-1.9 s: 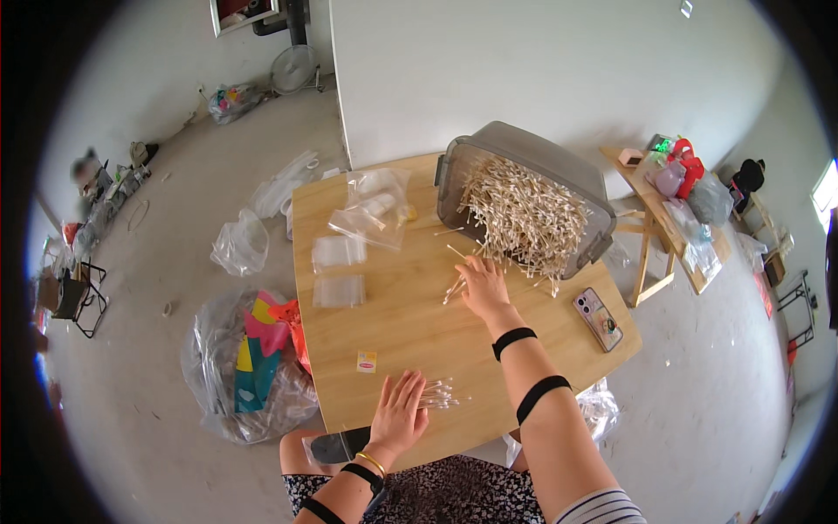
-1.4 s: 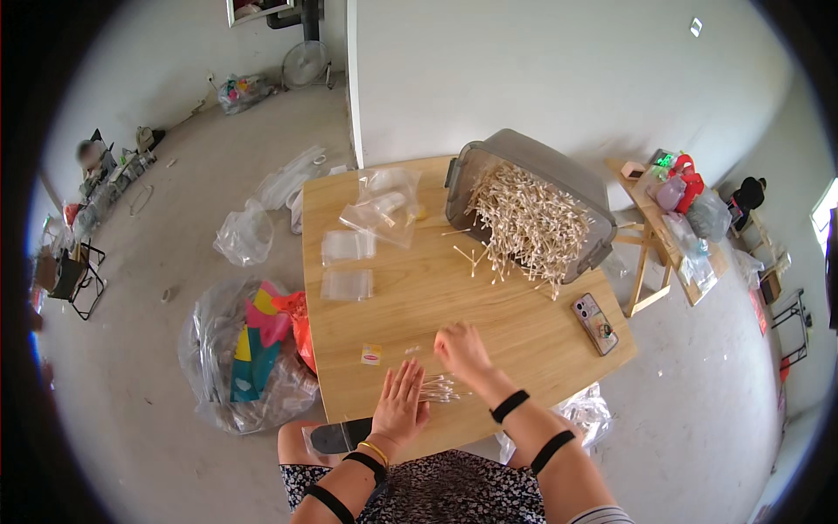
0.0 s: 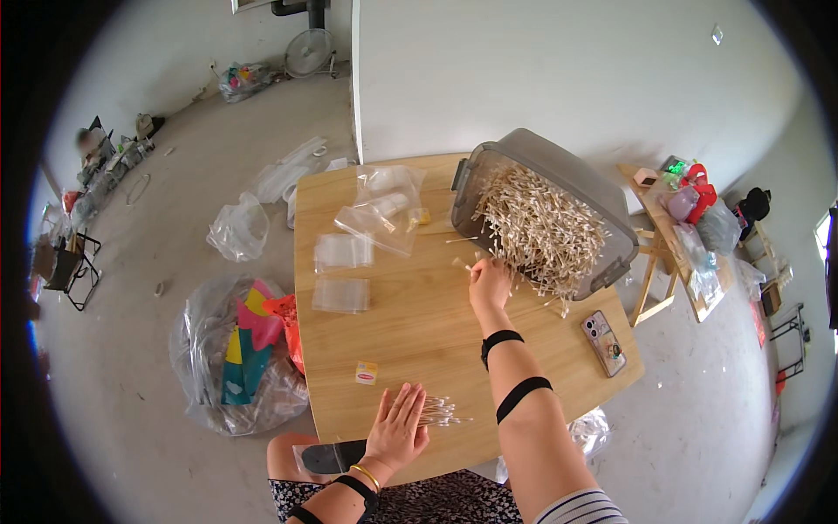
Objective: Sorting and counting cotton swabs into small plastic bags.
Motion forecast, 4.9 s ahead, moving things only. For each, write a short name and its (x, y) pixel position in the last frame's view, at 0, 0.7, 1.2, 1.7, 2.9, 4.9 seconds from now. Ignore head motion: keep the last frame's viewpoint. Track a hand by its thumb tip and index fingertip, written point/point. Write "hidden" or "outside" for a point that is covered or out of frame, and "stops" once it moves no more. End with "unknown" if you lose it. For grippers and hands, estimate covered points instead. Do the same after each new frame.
bunch of cotton swabs: (437, 411) (430, 408) (425, 404) hidden (414, 385) (414, 392)
left hand: (422, 428)/(421, 392) (419, 422)/(411, 384) (421, 422)/(412, 385) (418, 421)/(413, 386) (427, 411)/(406, 359) (423, 432)/(417, 381)
right hand: (470, 275)/(474, 269) (432, 380)/(428, 373) (431, 382)/(428, 374) (422, 397)/(418, 383) (463, 398)/(477, 379) (465, 398)/(478, 379)

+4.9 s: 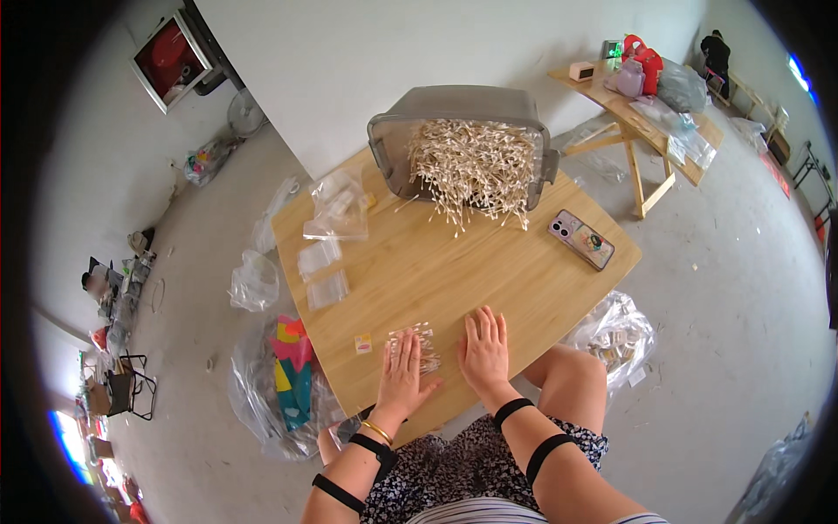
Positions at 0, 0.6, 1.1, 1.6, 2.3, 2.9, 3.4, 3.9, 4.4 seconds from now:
bunch of cotton swabs: (416, 347) (410, 334) (408, 336) (410, 342) (412, 347) (408, 330) stops
left hand: (440, 383)/(414, 336) (439, 366)/(410, 323) (447, 400)/(420, 364) (428, 372)/(410, 338) (424, 383)/(406, 359) (445, 371)/(410, 333) (449, 395)/(418, 357) (432, 365)/(399, 329) (444, 380)/(417, 339)

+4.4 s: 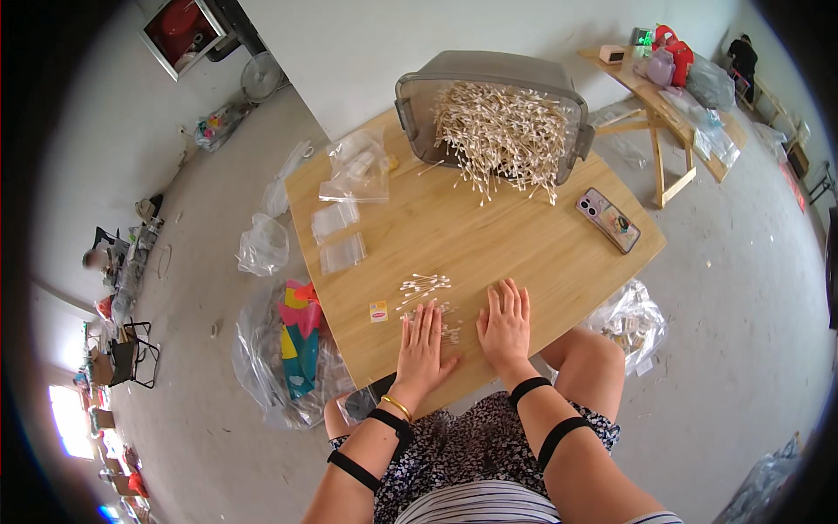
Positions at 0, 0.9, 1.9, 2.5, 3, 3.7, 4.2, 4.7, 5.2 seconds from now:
bunch of cotton swabs: (427, 301) (425, 305) (428, 301) (429, 306) (431, 316) (431, 316) (438, 315) (442, 307) (437, 305)
left hand: (462, 354)/(437, 309) (461, 369)/(433, 328) (464, 358)/(432, 317) (464, 367)/(433, 326) (446, 363)/(404, 326) (423, 325)/(384, 299) unknown

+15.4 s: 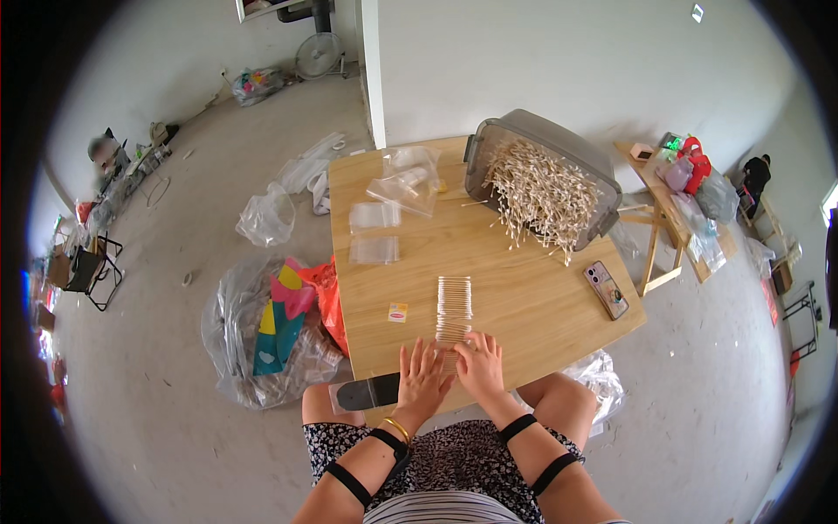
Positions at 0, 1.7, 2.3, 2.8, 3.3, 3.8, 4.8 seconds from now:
small batch of cotton swabs: (449, 360) (447, 370) (406, 376) (404, 374) hidden hidden hidden
small yellow label card: (398, 312) (394, 313) (364, 367) (394, 373) (396, 369) hidden hidden
small clear plastic bag: (351, 396) (351, 396) (351, 396) (351, 396) (351, 396) (359, 394) (370, 397)
left hand: (452, 377)/(442, 347) (384, 311)/(339, 288) (362, 364)/(356, 363) (386, 371)/(380, 371) (395, 366)/(384, 360) (372, 389)/(360, 389) (374, 389)/(366, 391)
right hand: (461, 359)/(457, 348) (439, 388)/(461, 350) (398, 396)/(417, 357) (394, 395)/(412, 355) unknown

